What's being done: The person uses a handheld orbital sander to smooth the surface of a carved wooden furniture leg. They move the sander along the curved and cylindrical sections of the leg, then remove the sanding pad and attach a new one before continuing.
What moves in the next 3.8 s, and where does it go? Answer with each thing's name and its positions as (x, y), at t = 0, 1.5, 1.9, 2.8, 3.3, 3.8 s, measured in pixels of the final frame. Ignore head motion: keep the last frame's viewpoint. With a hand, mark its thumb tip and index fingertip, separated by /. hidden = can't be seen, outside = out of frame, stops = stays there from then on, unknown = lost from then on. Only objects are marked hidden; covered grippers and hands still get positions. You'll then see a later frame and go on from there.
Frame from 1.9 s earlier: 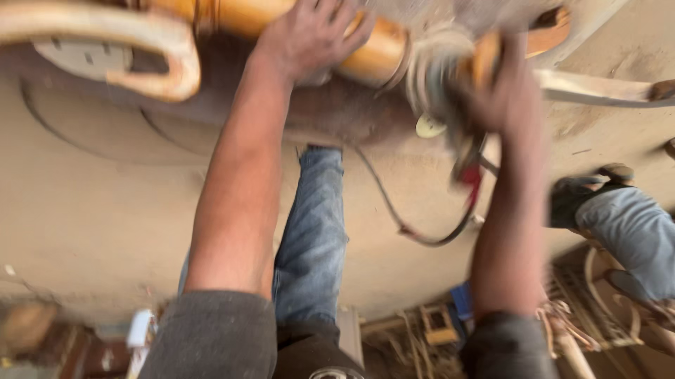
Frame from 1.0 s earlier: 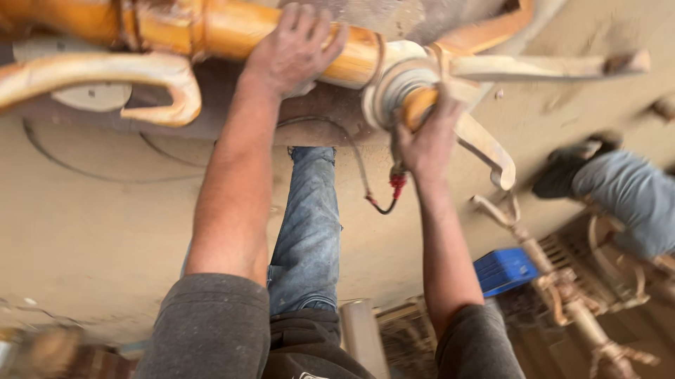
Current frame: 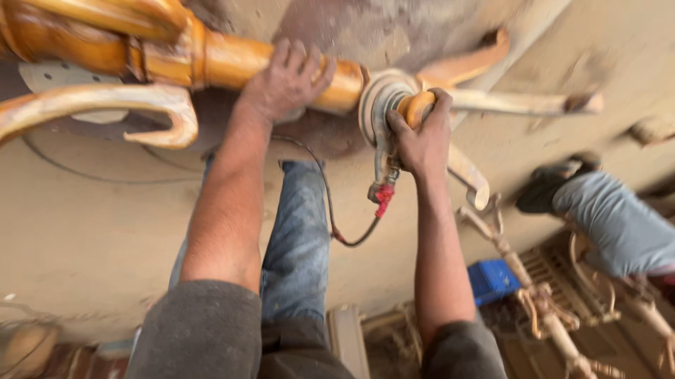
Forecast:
orange and grey orbital sander: (401, 108) (366, 146) (386, 102) (360, 144) (395, 82) (382, 103)
left hand: (311, 79)/(329, 56) (286, 106)/(322, 60) (279, 106)/(313, 59) (284, 102)/(316, 57) (277, 78)/(295, 47) (279, 78)/(299, 45)
right hand: (394, 104)/(438, 77) (351, 151)/(392, 150) (361, 119)/(409, 99) (345, 145)/(375, 155) (377, 82)/(416, 71) (366, 107)/(395, 88)

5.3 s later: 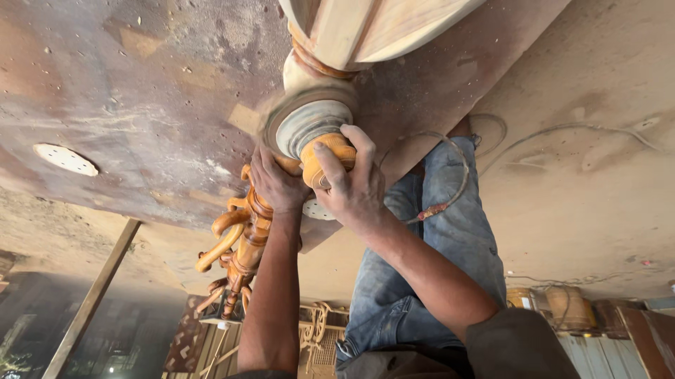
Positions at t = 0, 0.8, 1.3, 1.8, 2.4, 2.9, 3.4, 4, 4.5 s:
orange and grey orbital sander: (319, 142) (353, 154) (342, 154) (331, 162) (340, 153) (333, 161) (327, 159) (309, 171) (317, 153)
left hand: (315, 154)/(263, 140) (315, 156)/(263, 143) (307, 163)/(263, 144) (304, 165)/(263, 143) (310, 164)/(263, 144) stops
right hand: (316, 164)/(332, 141) (355, 170)/(376, 134) (334, 169)/(372, 140) (321, 179)/(362, 150) (323, 171)/(363, 143) (319, 178)/(354, 153) (309, 176)/(343, 156) (300, 187)/(323, 165) (303, 175)/(320, 150)

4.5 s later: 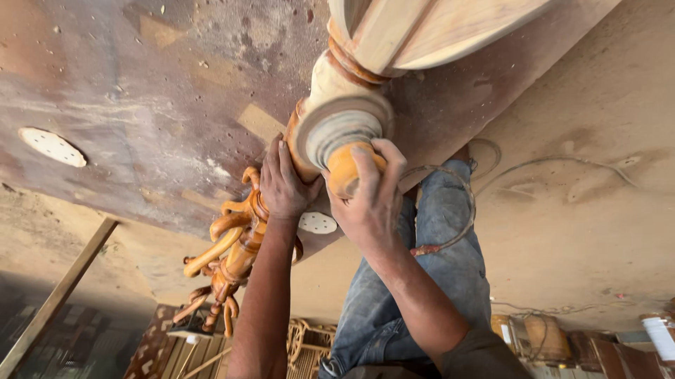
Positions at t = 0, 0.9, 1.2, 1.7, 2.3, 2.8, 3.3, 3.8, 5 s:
orange and grey orbital sander: (348, 147) (396, 128) (401, 139) (399, 139) (364, 165) (366, 158) (370, 157) (383, 135) (420, 111)
right hand: (326, 172)/(356, 143) (410, 123)/(403, 104) (395, 151)/(423, 114) (399, 157)/(426, 121) (364, 174)/(392, 149) (366, 170)/(403, 144) (365, 171)/(399, 146) (398, 139)/(380, 124) (445, 112)/(434, 86)

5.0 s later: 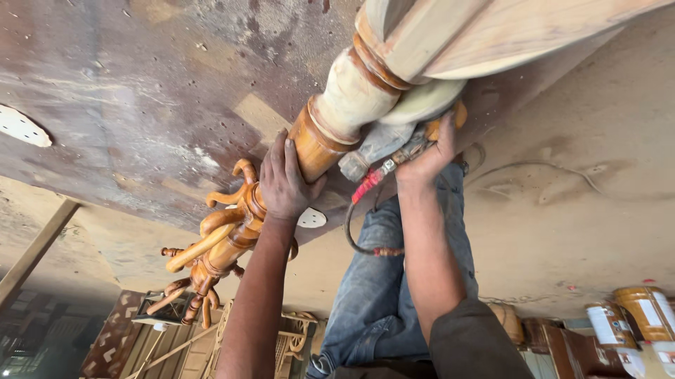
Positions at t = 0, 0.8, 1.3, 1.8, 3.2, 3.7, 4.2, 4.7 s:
orange and grey orbital sander: (427, 114) (414, 116) (415, 84) (412, 106) (413, 130) (459, 128) (374, 160) (362, 166)
left hand: (322, 167)/(289, 139) (319, 169)/(283, 141) (308, 170)/(267, 144) (310, 168)/(264, 140) (317, 161)/(278, 139) stops
right hand: (454, 118)/(443, 90) (430, 120)/(419, 97) (438, 92)/(425, 70) (418, 121)/(439, 102) (378, 146)/(451, 142) (432, 142)/(498, 137) (367, 176)/(409, 150) (347, 181)/(394, 160)

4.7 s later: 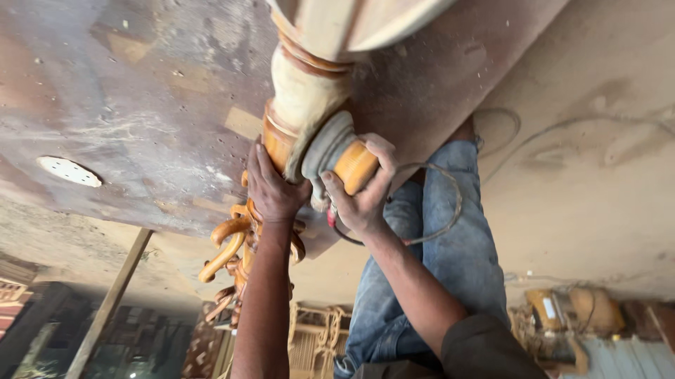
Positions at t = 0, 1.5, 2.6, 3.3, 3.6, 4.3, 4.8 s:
orange and grey orbital sander: (337, 155) (341, 133) (385, 115) (479, 92) (392, 89) (406, 24) outside
left hand: (310, 161)/(258, 143) (306, 173)/(244, 154) (311, 164)/(264, 145) (330, 154)/(292, 121) (324, 141)/(292, 111) (313, 119)/(293, 84) (311, 103)/(292, 66)
right hand: (326, 173)/(370, 142) (335, 158)/(376, 110) (385, 126)/(411, 78) (476, 118)/(515, 39) (400, 105)/(410, 31) (403, 32)/outside outside

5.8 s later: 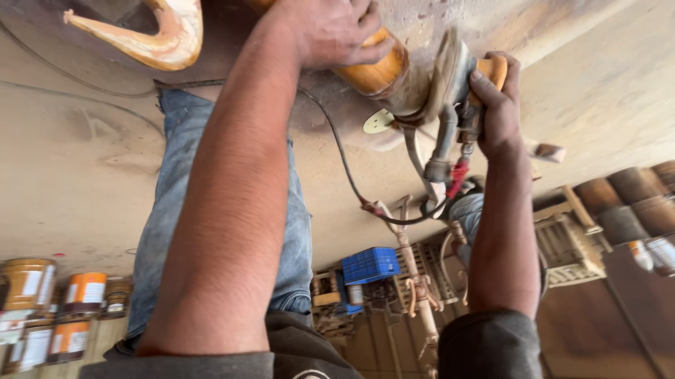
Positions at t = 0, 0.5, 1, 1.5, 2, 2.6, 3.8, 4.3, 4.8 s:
orange and grey orbital sander: (464, 76) (390, 148) (312, 153) (413, 125) (424, 52) (403, 124) (391, 143) (357, 133) (342, 126)
left hand: (322, 40)/(389, 39) (320, 44)/(368, 39) (275, 48)/(346, 33) (303, 45)/(355, 37) (334, 40)/(375, 42) (316, 43)/(370, 40) (269, 48)/(354, 32) (266, 52)/(354, 33) (266, 48)/(349, 24)
right hand: (477, 76)/(489, 53) (380, 160)/(410, 141) (301, 167)/(333, 161) (393, 140)/(438, 113) (417, 42)/(445, 15) (375, 125)/(425, 127) (370, 122)/(391, 169) (342, 116)/(362, 159) (331, 108)/(340, 148)

